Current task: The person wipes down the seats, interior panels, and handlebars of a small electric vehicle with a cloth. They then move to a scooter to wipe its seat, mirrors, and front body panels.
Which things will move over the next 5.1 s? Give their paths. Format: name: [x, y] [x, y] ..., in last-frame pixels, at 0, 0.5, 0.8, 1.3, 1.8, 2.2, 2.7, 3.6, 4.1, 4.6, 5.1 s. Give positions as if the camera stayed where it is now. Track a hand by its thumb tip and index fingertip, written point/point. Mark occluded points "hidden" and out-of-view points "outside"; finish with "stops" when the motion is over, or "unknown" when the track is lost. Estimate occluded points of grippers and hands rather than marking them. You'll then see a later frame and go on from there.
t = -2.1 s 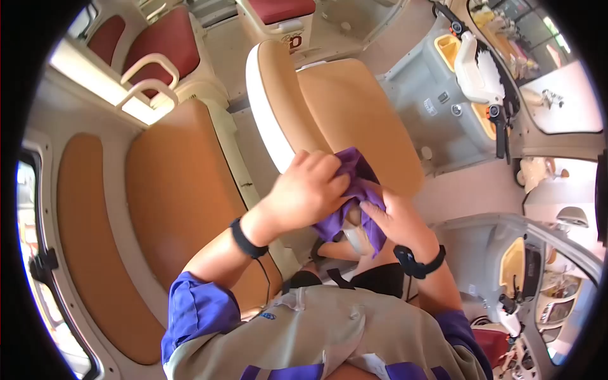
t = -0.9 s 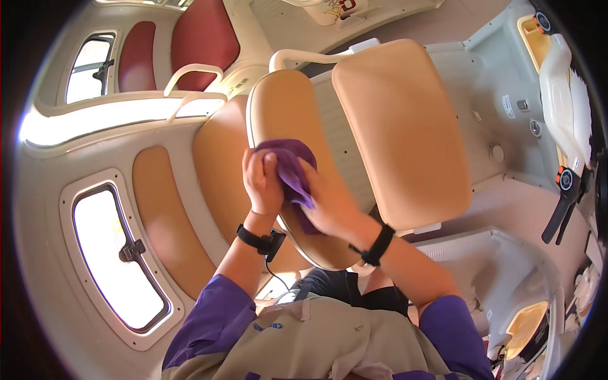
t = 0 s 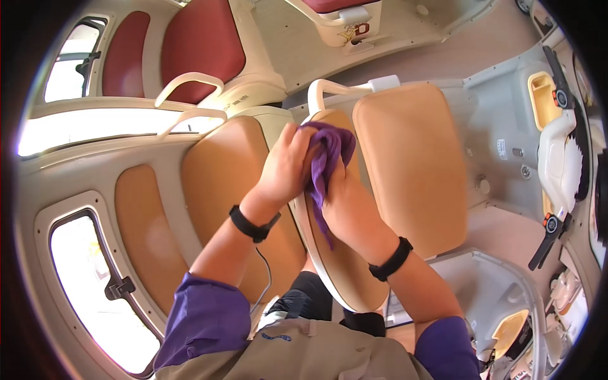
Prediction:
purple cloth: [327, 160] [320, 161] [330, 122] [351, 224] [368, 246] [432, 142] [374, 66] [386, 68] [389, 45] outside outside
left hand: [316, 149]/[316, 134] [302, 165]/[303, 147] [319, 113]/[314, 107] [360, 192]/[358, 189] [396, 227]/[392, 227] [427, 123]/[422, 125] [362, 62]/[365, 60] [378, 71]/[380, 71] [375, 38]/[382, 36] outside outside
right hand: [322, 186]/[335, 155] [319, 196]/[327, 167] [328, 134]/[329, 128] [354, 219]/[355, 215] [373, 259]/[377, 256] [428, 156]/[439, 150] [381, 75]/[383, 76] [389, 75]/[391, 73] [397, 56]/[399, 50] outside outside

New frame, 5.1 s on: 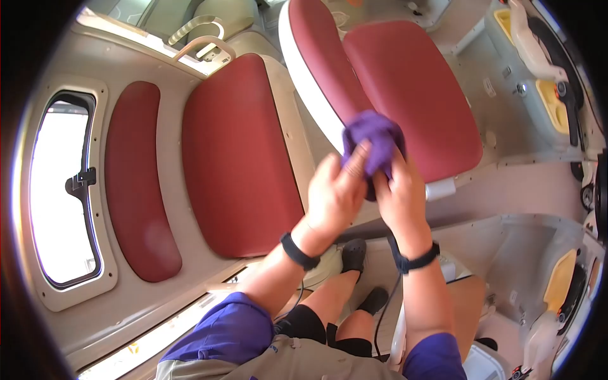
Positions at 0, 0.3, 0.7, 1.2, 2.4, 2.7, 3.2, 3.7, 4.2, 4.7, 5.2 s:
purple cloth: [374, 144] [331, 69] [362, 91] [350, 62] [317, 1] [352, 50] [318, 7] [230, 178] [225, 203] [114, 239] [127, 252]
left hand: [354, 179]/[364, 142] [309, 78]/[313, 56] [344, 90]/[349, 66] [335, 66]/[334, 43] outside [333, 52]/[332, 49] [307, 19]/[310, 19] [227, 186]/[227, 180] [219, 208]/[219, 206] [124, 256]/[113, 253] [137, 250]/[135, 252]
right hand: [375, 165]/[381, 139] [339, 80]/[347, 76] [370, 109]/[375, 114] [354, 80]/[358, 80] [330, 6]/outside [362, 75]/[358, 63] [322, 27]/[325, 25] [234, 183]/[234, 180] [241, 211]/[236, 201] [117, 221]/[110, 219] [126, 241]/[123, 240]

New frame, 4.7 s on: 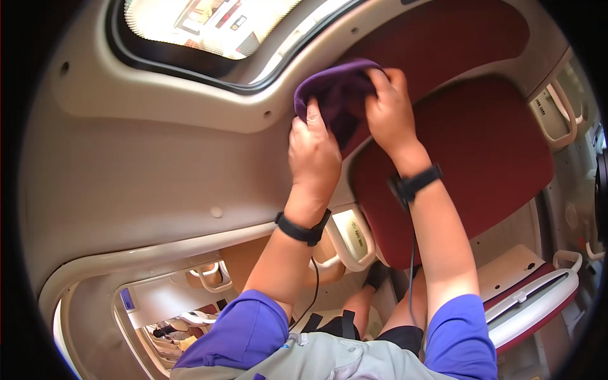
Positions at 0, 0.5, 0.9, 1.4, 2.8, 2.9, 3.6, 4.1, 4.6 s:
purple cloth: [338, 95] [318, 104] [311, 55] [352, 19] hidden hidden hidden hidden outside
left hand: [322, 128]/[312, 99] [334, 125]/[324, 114] [307, 99]/[295, 73] [354, 59]/[341, 28] unknown
right hand: [375, 92]/[368, 69] [339, 102]/[337, 95] [333, 42]/[339, 34] [374, 15]/[375, 16] unknown

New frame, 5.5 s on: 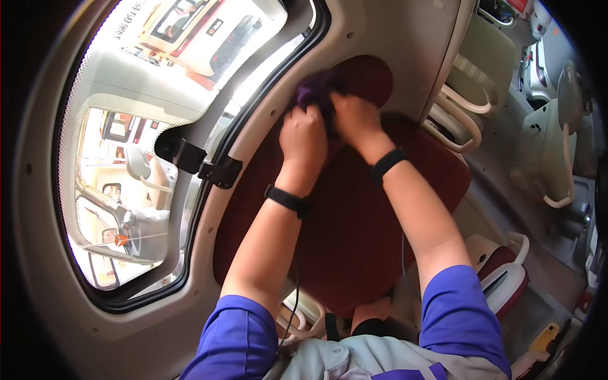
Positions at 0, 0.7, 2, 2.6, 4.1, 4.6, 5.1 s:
purple cloth: [318, 95] [237, 217] [377, 172] [301, 250] [268, 327] [227, 356] [329, 265]
left hand: [311, 116]/[311, 110] [252, 235]/[250, 230] [367, 193]/[368, 194] [296, 261]/[298, 262] [270, 335]/[264, 327] [242, 360]/[234, 344] [329, 266]/[321, 268]
right hand: [335, 108]/[327, 94] [254, 221]/[251, 218] [385, 171]/[386, 165] [309, 246]/[309, 237] [279, 331]/[277, 322] [243, 359]/[234, 358] [340, 282]/[336, 275]

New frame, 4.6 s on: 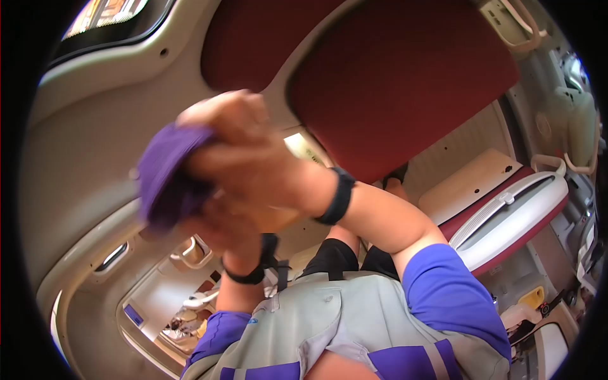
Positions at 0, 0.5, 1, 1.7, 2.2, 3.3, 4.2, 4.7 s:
purple cloth: [174, 176] [356, 99] [348, 98] [348, 100] [374, 89] [371, 105] [446, 121] [399, 164]
left hand: [206, 194]/[197, 158] [356, 100]/[343, 103] [348, 105]/[336, 104] [347, 106]/[336, 103] [354, 91]/[345, 93] [365, 106]/[356, 103] [430, 131]/[427, 128] [388, 174]/[384, 170]
right hand: [208, 181]/[186, 168] [367, 124]/[363, 114] [369, 118]/[362, 112] [367, 117]/[363, 114] [399, 99]/[391, 88] [382, 127]/[383, 116] [443, 135]/[449, 128] [385, 163]/[386, 161]

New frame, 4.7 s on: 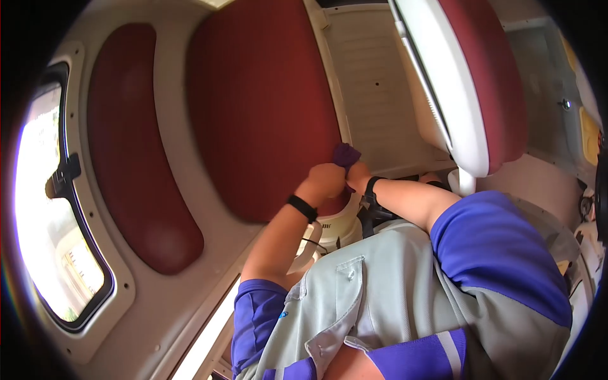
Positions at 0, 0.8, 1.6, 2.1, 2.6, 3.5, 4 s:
purple cloth: [345, 156] [297, 98] [506, 139] [501, 93] [506, 70] [578, 170] hidden
left hand: [339, 179]/[336, 179] [245, 90]/[260, 76] [477, 160]/[500, 141] [493, 105]/[507, 86] [507, 63]/[508, 48] [583, 175]/[585, 156] unknown
right hand: [341, 169]/[342, 165] [343, 138]/[339, 106] [516, 155]/[519, 125] [503, 117]/[498, 81] [506, 111]/[504, 85] [574, 180]/[573, 165] unknown

